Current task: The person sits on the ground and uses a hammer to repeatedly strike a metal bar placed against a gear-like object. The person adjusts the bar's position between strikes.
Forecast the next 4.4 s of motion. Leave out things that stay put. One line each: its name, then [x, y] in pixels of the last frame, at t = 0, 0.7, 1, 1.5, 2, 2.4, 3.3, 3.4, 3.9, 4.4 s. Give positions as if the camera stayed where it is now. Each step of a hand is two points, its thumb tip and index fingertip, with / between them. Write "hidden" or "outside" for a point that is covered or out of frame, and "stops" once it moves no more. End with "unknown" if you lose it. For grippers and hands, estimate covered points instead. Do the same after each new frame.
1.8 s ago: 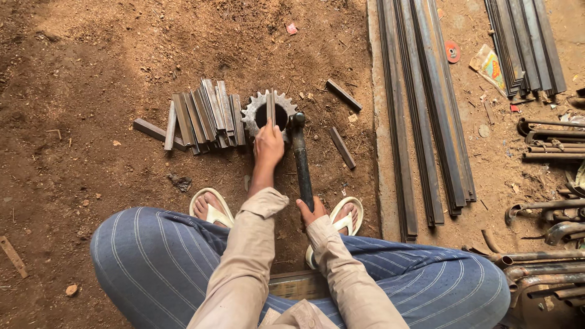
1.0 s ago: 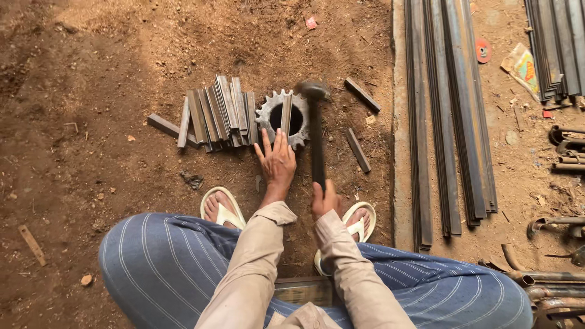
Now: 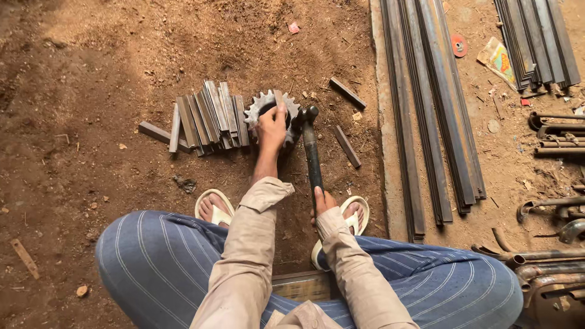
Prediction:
ball-peen hammer with dark handle: [312, 151] [309, 152] [311, 153] [328, 117] [297, 145] [307, 156] [307, 156] [308, 157] [308, 156] [290, 130]
short steel angle bar: [280, 110] [270, 116] [271, 115] [273, 114] [227, 130] [228, 133] [272, 113] stops
left hand: [283, 104]/[282, 108] [277, 134]/[264, 129] [279, 140]/[268, 137] [280, 138]/[270, 138] [242, 126]/[244, 131] [244, 138]/[247, 154] [277, 132]/[267, 127] [279, 136]/[267, 130] [278, 138]/[268, 138] [276, 141]/[267, 141]
right hand: [319, 189]/[314, 201] [317, 188]/[312, 201] [317, 190]/[312, 200] [309, 178]/[311, 177] [309, 195]/[311, 196] [312, 197]/[314, 202] [312, 199]/[315, 202] [312, 199]/[316, 202] [308, 198]/[313, 203] [297, 178]/[304, 175]

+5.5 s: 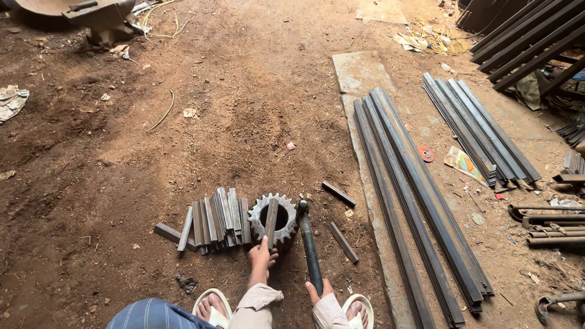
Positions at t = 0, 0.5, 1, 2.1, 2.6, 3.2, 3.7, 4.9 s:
ball-peen hammer with dark handle: [309, 245] [305, 251] [299, 248] [296, 249] [297, 247] [296, 249] [297, 249] [301, 246]
left hand: [266, 233]/[272, 243] [264, 240]/[267, 239] [268, 241]/[269, 239] [260, 239]/[263, 237] stops
right hand: [307, 283]/[316, 285] [297, 281]/[311, 280] [297, 286]/[308, 289] [291, 283]/[301, 287] [291, 283]/[302, 284] [288, 284]/[297, 285] [291, 285]/[300, 288] [295, 283]/[303, 289]

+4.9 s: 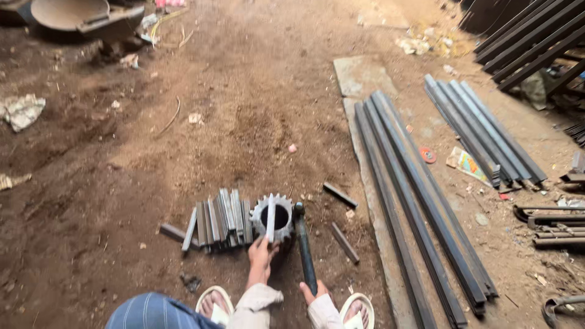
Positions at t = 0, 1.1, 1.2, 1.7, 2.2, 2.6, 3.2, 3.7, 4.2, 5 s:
ball-peen hammer with dark handle: [304, 247] [307, 255] [305, 253] [308, 256] [335, 230] [306, 237] [306, 261] [310, 259] [306, 242] [299, 251]
short steel angle bar: [271, 220] [272, 220] [271, 220] [272, 228] [274, 228] [273, 224] [273, 220] [272, 227] [273, 228] [196, 292]
left hand: [267, 234]/[269, 233] [272, 220]/[279, 221] [273, 219]/[279, 220] [274, 250]/[271, 246] [279, 252]/[274, 244] [276, 251]/[271, 242] [273, 221]/[277, 222] [285, 236]/[267, 234] [282, 247]/[273, 248] [261, 249]/[259, 253]
right hand: [300, 284]/[309, 289] [307, 296]/[315, 305] [307, 296]/[314, 304] [310, 298]/[319, 305] [312, 280]/[312, 277] [307, 283]/[315, 286] [309, 299]/[316, 308] [312, 298]/[315, 308] [307, 285]/[312, 295] [315, 288]/[320, 293]

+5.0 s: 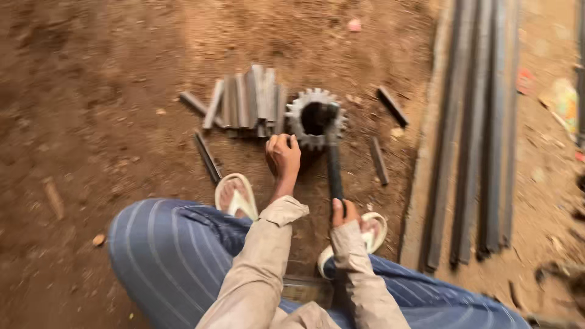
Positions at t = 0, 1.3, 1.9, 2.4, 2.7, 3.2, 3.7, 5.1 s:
ball-peen hammer with dark handle: [333, 157] [342, 174] [341, 172] [345, 173] [344, 175] [341, 170] stops
short steel angle bar: [208, 157] [302, 126] [309, 107] [317, 115] [325, 123] [320, 133] [322, 124] [319, 118]
left hand: [289, 136]/[285, 140] [306, 129]/[297, 128] [314, 110]/[304, 104] [310, 125]/[309, 119] [306, 134]/[303, 132] [314, 133]/[319, 134] [317, 117]/[323, 123] [309, 141]/[299, 133]
right hand: [338, 202]/[339, 205] [333, 219]/[340, 223] [331, 218]/[338, 223] [333, 218]/[340, 224] [332, 217]/[340, 217] [334, 203]/[337, 202] stops

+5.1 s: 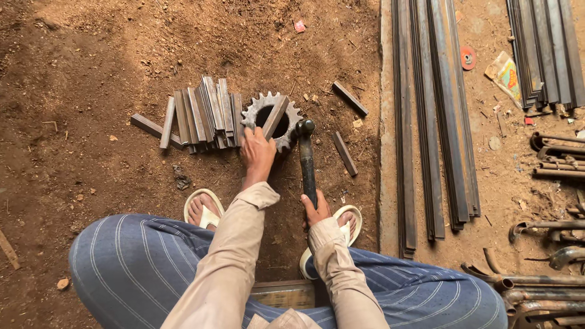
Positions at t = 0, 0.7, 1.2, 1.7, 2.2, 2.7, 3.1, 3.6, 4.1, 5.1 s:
ball-peen hammer with dark handle: [306, 162] [307, 165] [323, 134] [318, 147] [320, 166] [310, 165] [308, 163] [307, 161] [306, 161] [303, 149]
short steel angle bar: [274, 118] [277, 119] [278, 120] [284, 122] [287, 126] [267, 117] [274, 118] [277, 115] [275, 116] [270, 123]
left hand: [272, 141]/[260, 136] [273, 142]/[263, 142] [274, 142]/[265, 143] [266, 138]/[265, 137] [276, 138]/[268, 133] [274, 130]/[269, 124] [270, 121]/[278, 124] [272, 111]/[281, 118] [277, 132]/[276, 132] [269, 149]/[263, 137]
right hand: [304, 197]/[307, 194] [304, 198]/[309, 197] [311, 184]/[313, 181] [310, 188]/[319, 184] [310, 202]/[313, 201] [306, 198]/[310, 198] [307, 195]/[311, 198] [307, 194]/[310, 199] [307, 195]/[310, 199] [304, 191]/[314, 195]

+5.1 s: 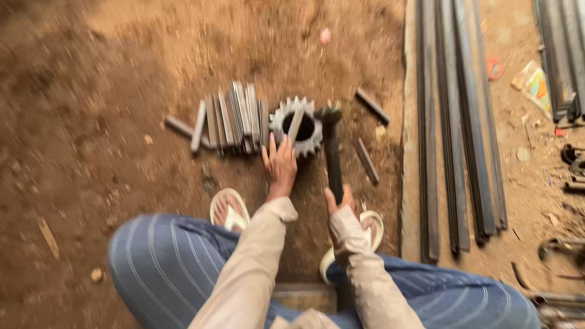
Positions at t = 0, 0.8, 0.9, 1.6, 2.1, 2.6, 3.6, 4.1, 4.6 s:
ball-peen hammer with dark handle: [332, 154] [310, 165] [309, 165] [306, 167] [317, 169] [319, 175] [306, 223] stops
short steel angle bar: [294, 126] [310, 111] [316, 111] [375, 165] [375, 165] [375, 165] [375, 165] [365, 167] [351, 162]
short steel angle bar: hidden hidden hidden hidden [230, 114] [236, 118] [250, 140] stops
left hand: [293, 152]/[288, 140] [297, 123]/[300, 120] [304, 126]/[308, 123] [236, 130]/[235, 135] [246, 144]/[238, 147] [246, 151]/[241, 153] [272, 172]/[267, 139] [260, 187]/[254, 155] [269, 195]/[263, 159]
right hand: [327, 195]/[336, 199] [303, 195]/[314, 197] [302, 195]/[314, 198] [300, 200]/[311, 203] [315, 205]/[325, 211] [315, 205]/[324, 210] [360, 189]/[356, 193] [355, 188]/[367, 180] [348, 183]/[355, 175]

